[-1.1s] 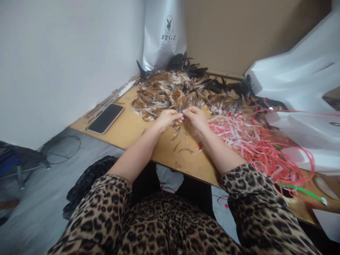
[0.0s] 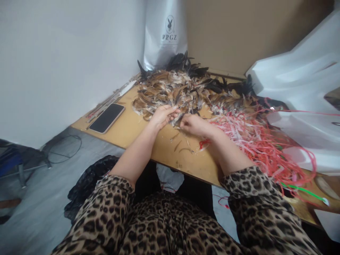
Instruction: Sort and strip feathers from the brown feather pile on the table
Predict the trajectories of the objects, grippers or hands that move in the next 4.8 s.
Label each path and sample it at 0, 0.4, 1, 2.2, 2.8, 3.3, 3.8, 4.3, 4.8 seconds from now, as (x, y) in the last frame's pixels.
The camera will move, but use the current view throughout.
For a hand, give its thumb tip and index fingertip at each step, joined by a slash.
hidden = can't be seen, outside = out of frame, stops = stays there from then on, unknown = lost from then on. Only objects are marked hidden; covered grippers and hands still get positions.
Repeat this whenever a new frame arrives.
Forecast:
small bunch of brown feathers: (176, 98) (186, 111) (187, 112) (182, 104) (183, 104) (170, 96) (169, 96) (170, 96) (173, 98)
left hand: (178, 108)/(178, 110) (184, 117)/(183, 119) (187, 120)/(184, 122) (183, 112)/(183, 114) (183, 112)/(182, 115) (171, 101)/(170, 104) (172, 102)/(171, 106) (173, 102)/(171, 106) (175, 105)/(174, 108)
right hand: (182, 127)/(182, 129) (189, 120)/(190, 122) (188, 121)/(190, 122) (184, 110)/(186, 111) (185, 111)/(187, 112) (180, 117)/(180, 119) (171, 119)/(176, 121) (179, 117)/(182, 117) (181, 115)/(183, 113)

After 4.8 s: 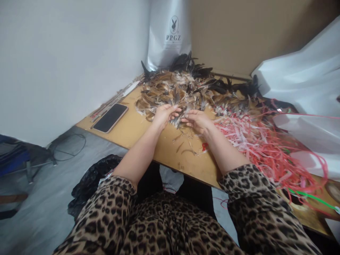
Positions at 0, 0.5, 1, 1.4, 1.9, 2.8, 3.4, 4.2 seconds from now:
small bunch of brown feathers: (176, 98) (181, 104) (183, 105) (183, 105) (183, 105) (185, 106) (182, 103) (168, 94)
left hand: (178, 106)/(177, 109) (185, 111)/(182, 114) (184, 112)/(182, 116) (184, 114)/(183, 117) (183, 113)/(183, 115) (187, 117)/(186, 119) (183, 111)/(183, 111) (170, 101)/(173, 100)
right hand: (184, 116)/(186, 114) (184, 114)/(185, 114) (183, 111)/(187, 113) (184, 112)/(187, 114) (184, 111)/(187, 113) (186, 112)/(189, 116) (181, 116)/(183, 111) (181, 124)/(184, 126)

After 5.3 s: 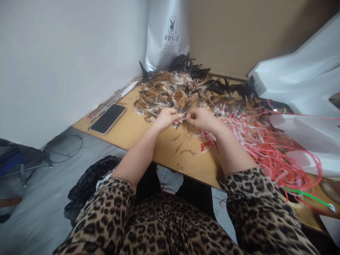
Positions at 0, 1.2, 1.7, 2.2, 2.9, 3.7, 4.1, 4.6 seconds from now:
small bunch of brown feathers: (184, 108) (182, 103) (169, 94) (167, 94) (175, 99) (179, 103) stops
left hand: (184, 115)/(183, 118) (183, 113)/(182, 116) (171, 101)/(171, 103) (169, 102)/(171, 103) (177, 107)/(177, 109) (182, 112)/(180, 115) stops
right hand: (190, 120)/(188, 122) (184, 110)/(186, 112) (174, 120)/(174, 121) (169, 118)/(173, 119) (186, 106)/(191, 110) (182, 107)/(186, 113) stops

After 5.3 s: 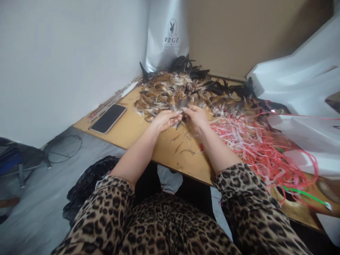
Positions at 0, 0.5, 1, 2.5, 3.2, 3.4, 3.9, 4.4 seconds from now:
small bunch of brown feathers: (181, 103) (181, 103) (171, 98) (183, 102) (186, 106) (186, 106) (188, 105) (183, 102)
left hand: (180, 113)/(179, 114) (180, 113)/(180, 114) (172, 108)/(173, 105) (182, 112)/(182, 114) (185, 115)/(183, 120) (184, 117)/(183, 121) (184, 117)/(185, 119) (182, 111)/(183, 114)
right hand: (183, 108)/(187, 113) (182, 108)/(184, 111) (178, 114)/(179, 111) (183, 109)/(184, 112) (181, 114)/(185, 117) (180, 114)/(182, 114) (182, 111)/(184, 113) (182, 111)/(184, 110)

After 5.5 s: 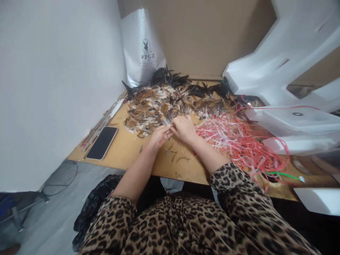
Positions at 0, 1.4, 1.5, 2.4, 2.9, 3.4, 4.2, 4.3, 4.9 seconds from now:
small bunch of brown feathers: (170, 116) (175, 119) (174, 119) (174, 119) (177, 120) (182, 124) (174, 120) (168, 118) (165, 117)
red and white ribbon strip: hidden (196, 149) (195, 149) (183, 134) (181, 132) (179, 137) (183, 132) (181, 130) (173, 129)
left hand: (171, 125)/(172, 126) (175, 128)/(175, 129) (174, 128)/(175, 129) (175, 129)/(178, 127) (176, 130)/(179, 130) (179, 134)/(179, 136) (173, 130)/(174, 132) (169, 127)/(170, 129) (169, 127)/(168, 128)
right hand: (171, 127)/(172, 125) (200, 147)/(198, 147) (199, 147)/(198, 148) (183, 134)/(184, 133) (185, 135)/(185, 133) (184, 136)/(184, 137) (188, 137)/(187, 139) (195, 137)/(196, 139) (170, 141)/(168, 131)

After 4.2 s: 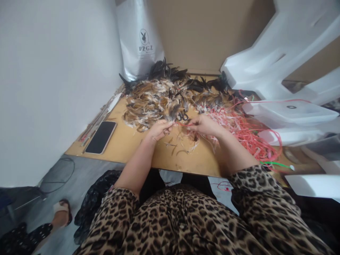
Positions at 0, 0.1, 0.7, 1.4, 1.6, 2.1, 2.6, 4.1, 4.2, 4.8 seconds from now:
small bunch of brown feathers: (174, 113) (168, 111) (166, 110) (166, 109) (169, 110) (174, 112) (178, 114) (186, 120) (180, 113) (177, 115)
red and white ribbon strip: (183, 125) (181, 123) (173, 122) (178, 123) (174, 121) (176, 123) (177, 127) (179, 130) (177, 126) (174, 126)
left hand: (173, 123)/(174, 125) (169, 120)/(171, 122) (169, 120)/(168, 122) (168, 120)/(168, 121) (170, 121)/(170, 120) (173, 122)/(174, 122) (178, 126)/(177, 130) (181, 127)/(179, 130) (177, 122)/(176, 125) (174, 121)/(174, 124)
right hand: (188, 129)/(187, 131) (195, 130)/(196, 132) (171, 133)/(168, 124) (189, 119)/(189, 116) (172, 124)/(172, 123) (178, 121)/(178, 123) (178, 122)/(178, 124) (180, 123)/(182, 125) (178, 121)/(179, 124) (175, 125)/(175, 128)

